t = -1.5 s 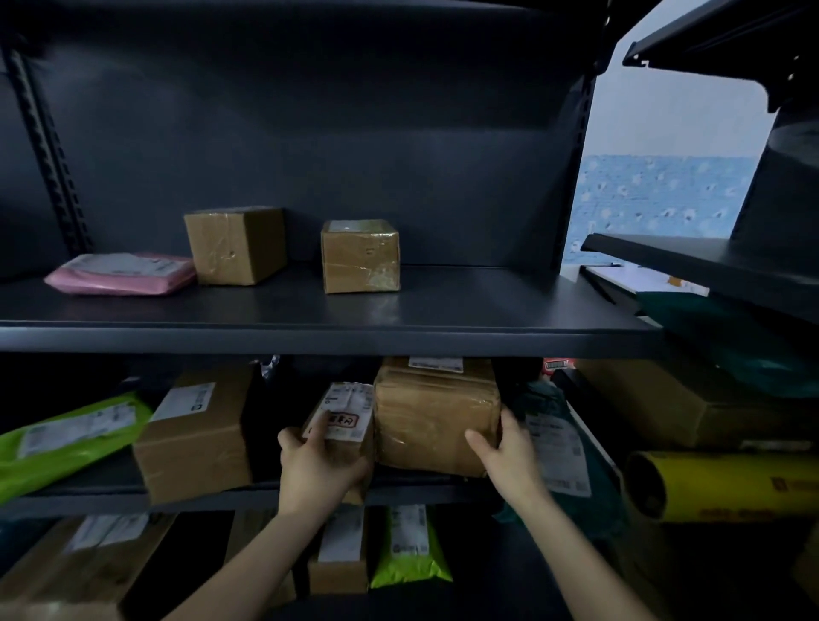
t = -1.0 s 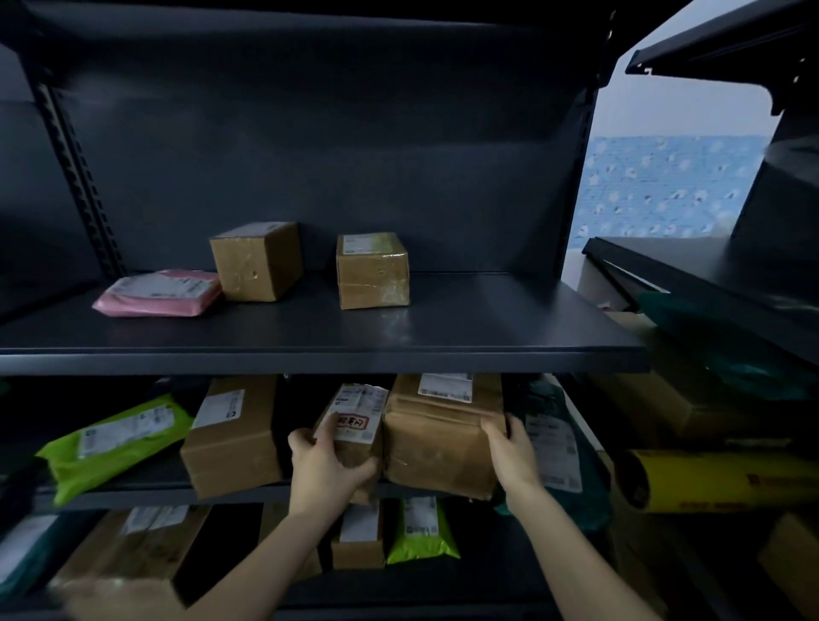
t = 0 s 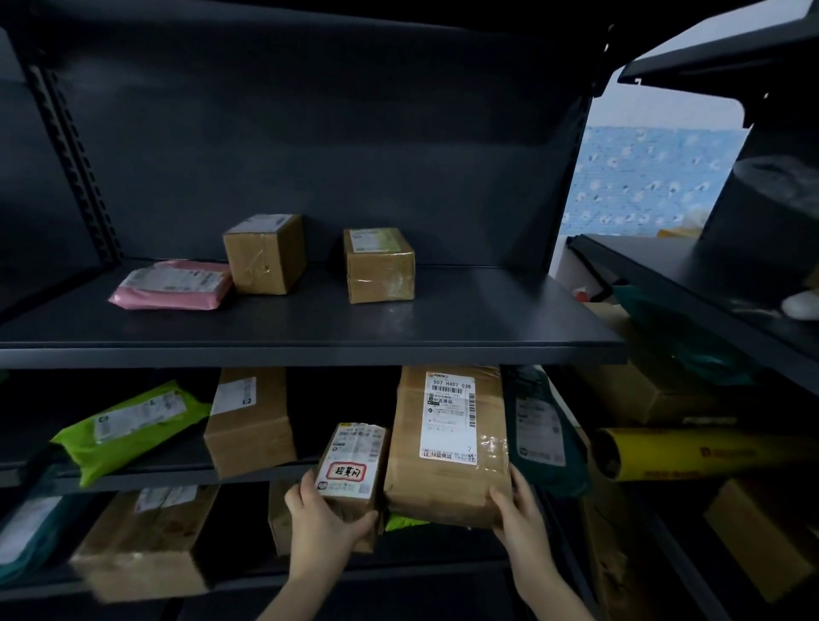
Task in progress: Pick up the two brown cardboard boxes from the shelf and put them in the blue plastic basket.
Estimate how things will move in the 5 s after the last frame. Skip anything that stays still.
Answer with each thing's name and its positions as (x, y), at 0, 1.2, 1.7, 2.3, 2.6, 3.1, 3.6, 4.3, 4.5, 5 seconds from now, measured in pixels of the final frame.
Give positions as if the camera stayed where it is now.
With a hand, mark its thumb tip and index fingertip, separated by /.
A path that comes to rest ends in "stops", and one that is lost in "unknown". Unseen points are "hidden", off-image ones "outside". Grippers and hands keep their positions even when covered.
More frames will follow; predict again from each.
small narrow box with white label and red sticker: (351, 474) (351, 409) (342, 472) (296, 558) (295, 572) (325, 566) (326, 563) (319, 560) (307, 556) (294, 555)
large glossy taped cardboard box: (448, 444) (434, 414) stops
small lime green mailer bag: (404, 522) (404, 522) (404, 522) (404, 522) (404, 522) (404, 522) (411, 483) (420, 505) (429, 509) (429, 509)
left hand: (376, 516)/(308, 468) (375, 435)/(312, 403) (365, 512)/(301, 464) (311, 602)/(254, 544) (312, 614)/(254, 562) (352, 611)/(298, 559) (347, 607)/(303, 552) (339, 595)/(291, 551) (329, 584)/(277, 552) (314, 579)/(263, 554)
right hand: (491, 486)/(502, 459) (473, 404)/(492, 408) (457, 486)/(473, 478) (407, 572)/(427, 528) (403, 581)/(420, 539) (418, 538)/(429, 509) (435, 532)/(418, 509) (423, 551)/(423, 520) (358, 509)/(359, 482) (372, 518)/(363, 500)

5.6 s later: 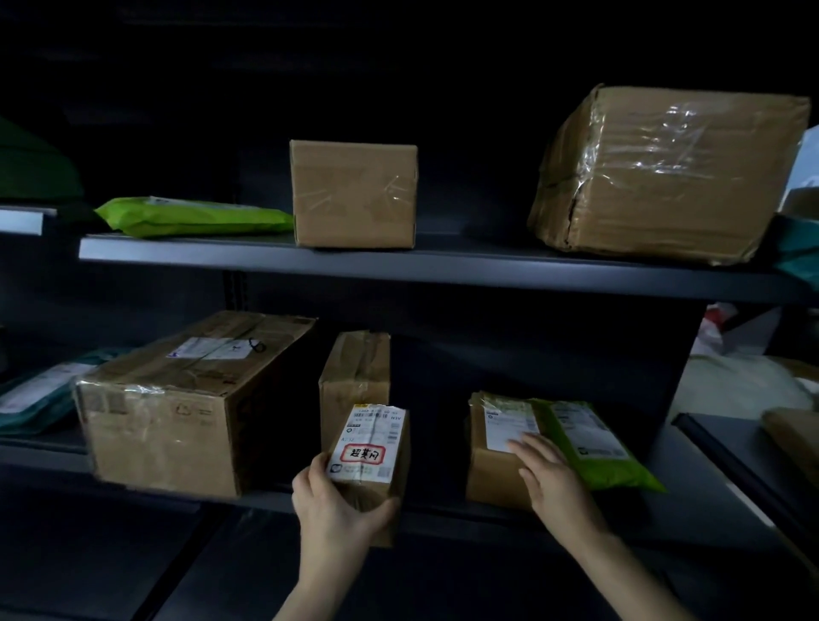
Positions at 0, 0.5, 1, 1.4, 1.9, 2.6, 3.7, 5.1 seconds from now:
small narrow box with white label and red sticker: (369, 461) (385, 461) (392, 461) (375, 466) (274, 470) (268, 464) (292, 455) (71, 417)
small brown box with plain white label: (504, 449) (504, 456) (504, 464) (504, 459) (513, 464) stops
medium brown box with white label and red sticker: (354, 382) (354, 382) (354, 382) (354, 382) (356, 392) (360, 377) (384, 453) (302, 384)
left hand: (398, 498)/(322, 445) (411, 500)/(337, 446) (419, 500)/(344, 445) (404, 505)/(324, 445) (307, 517)/(228, 463) (295, 489)/(213, 454) (319, 499)/(241, 450) outside/(17, 446)
right hand: (524, 471)/(509, 442) (530, 481)/(510, 453) (531, 482)/(511, 453) (516, 476)/(502, 441) (378, 407)/(387, 376) (326, 411)/(351, 386) (431, 466)/(418, 459) (344, 463)/(383, 377)

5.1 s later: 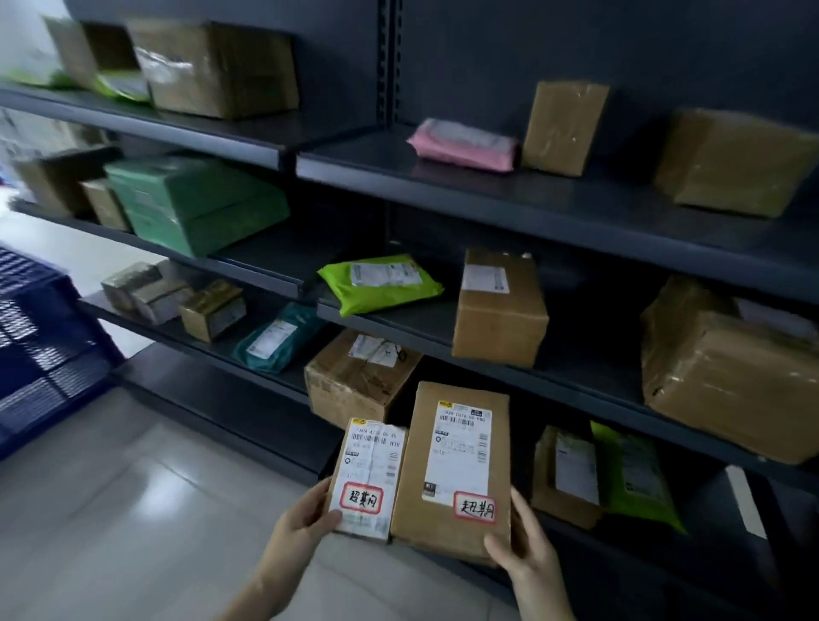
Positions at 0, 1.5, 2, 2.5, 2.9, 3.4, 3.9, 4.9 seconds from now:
small narrow box with white label and red sticker: (367, 479) outside outside outside outside outside outside outside
medium brown box with white label and red sticker: (454, 469) outside outside outside outside outside outside outside
left hand: (354, 520)/(348, 482) outside outside outside outside outside outside outside
right hand: (477, 536)/(498, 486) outside outside outside outside outside outside outside

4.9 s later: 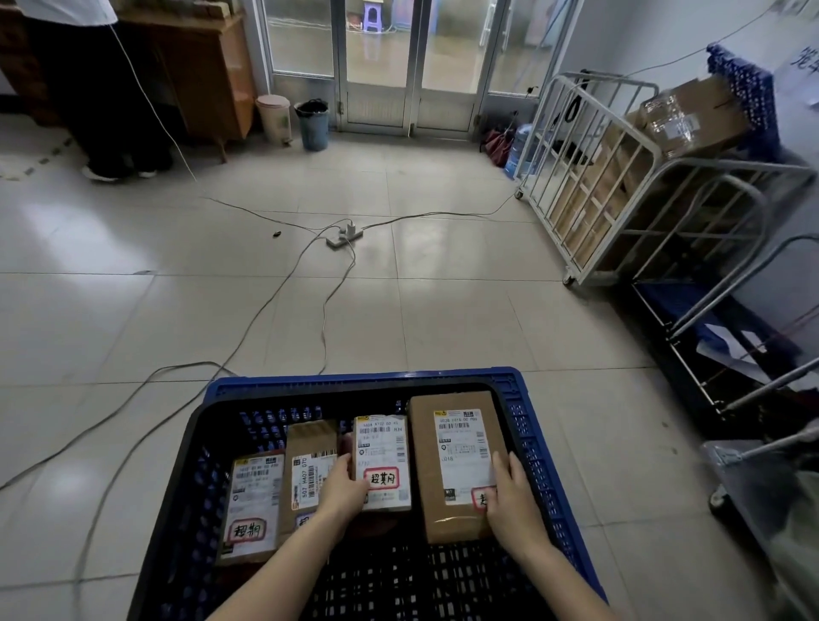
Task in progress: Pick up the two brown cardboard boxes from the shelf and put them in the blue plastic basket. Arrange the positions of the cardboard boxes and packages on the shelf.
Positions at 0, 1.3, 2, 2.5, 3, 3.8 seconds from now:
small narrow box with white label and red sticker: (381, 464) (368, 448) (369, 454) (369, 454) (369, 454) hidden
medium brown box with white label and red sticker: (459, 465) (442, 433) (452, 409) stops
left hand: (364, 480)/(353, 456) (408, 535)/(386, 462) outside/(456, 561) outside unknown
right hand: (489, 481)/(494, 446) (502, 553)/(513, 484) outside outside unknown

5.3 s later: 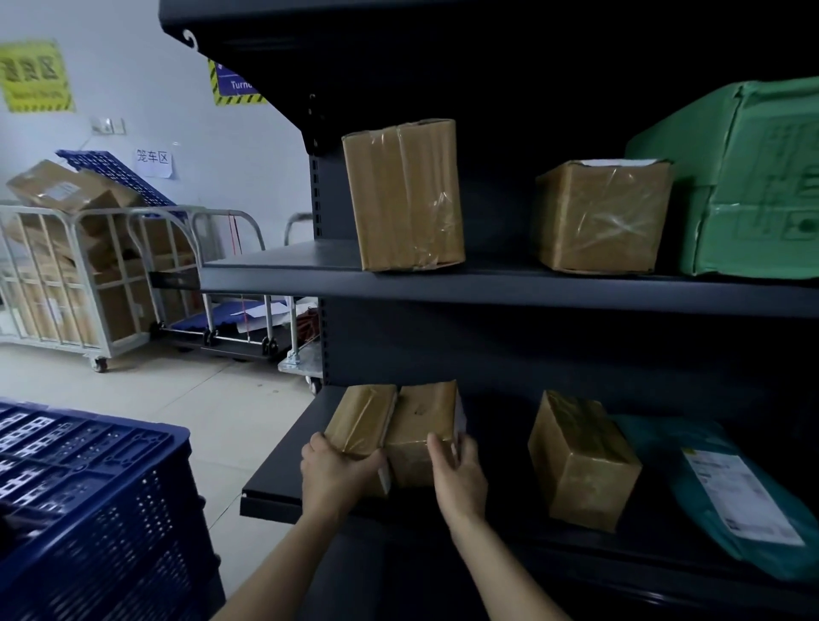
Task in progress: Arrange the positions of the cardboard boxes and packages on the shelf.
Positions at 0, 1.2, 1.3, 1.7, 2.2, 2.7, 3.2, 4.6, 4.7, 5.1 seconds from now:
small flat cardboard box with long white label: (360, 433) (379, 441) (377, 442) (363, 444) (357, 448) stops
small cardboard box with long white label: (425, 429) (448, 439) (446, 440) (425, 446) stops
small taped box with scribbled label: (584, 458) (584, 458) (584, 458) (584, 458) (584, 458) (587, 444) (567, 455) (551, 460) (545, 456) (545, 456)
teal mailer bag with white label: (729, 493) (729, 493) (729, 493) (729, 493) (729, 493) (730, 485) (692, 483) (631, 470) stops
left hand: (380, 450)/(333, 438) (354, 470)/(361, 450) (352, 472)/(358, 450) (339, 446)/(342, 438) (415, 439)/(395, 407) (662, 468)/(588, 408) (574, 438)/(552, 439) (575, 454)/(527, 409) (595, 463)/(544, 411) (770, 415)/(672, 359)
right hand: (431, 433)/(450, 430) (449, 497)/(458, 461) (448, 494)/(457, 459) (434, 469)/(438, 424) (520, 477)/(524, 431) (711, 518)/(716, 482) (690, 577)/(685, 547) (673, 520)/(685, 470) (689, 526)/(706, 472) outside

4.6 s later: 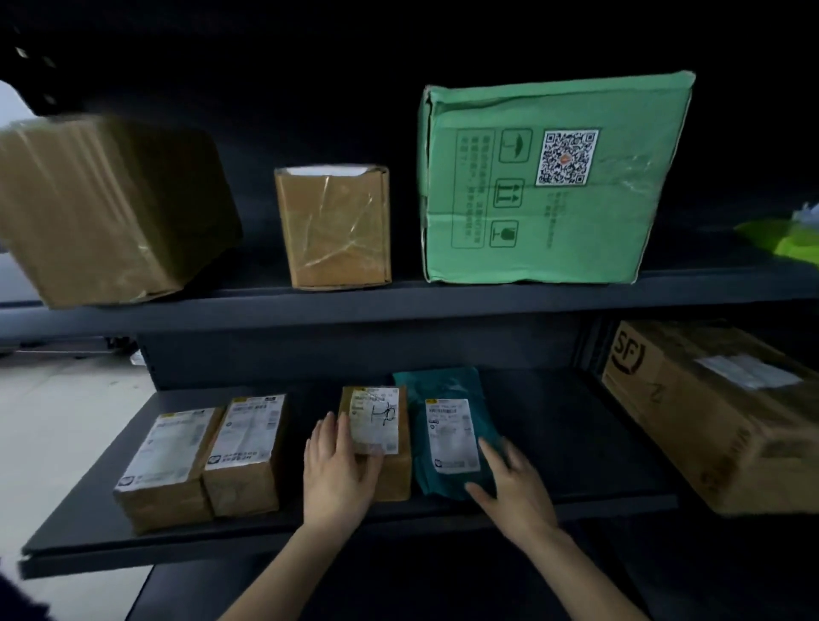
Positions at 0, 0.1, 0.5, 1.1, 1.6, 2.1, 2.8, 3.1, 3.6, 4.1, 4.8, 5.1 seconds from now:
large long SF cardboard box: (717, 410) (717, 410) (717, 410) (717, 410) (717, 410) (717, 410) (717, 410) (736, 422) (798, 414) outside outside outside
left hand: (378, 441)/(339, 403) (390, 450)/(352, 404) (442, 436)/(405, 370) unknown
right hand: (465, 477)/(480, 429) (470, 484)/(490, 432) (579, 487)/(599, 404) unknown

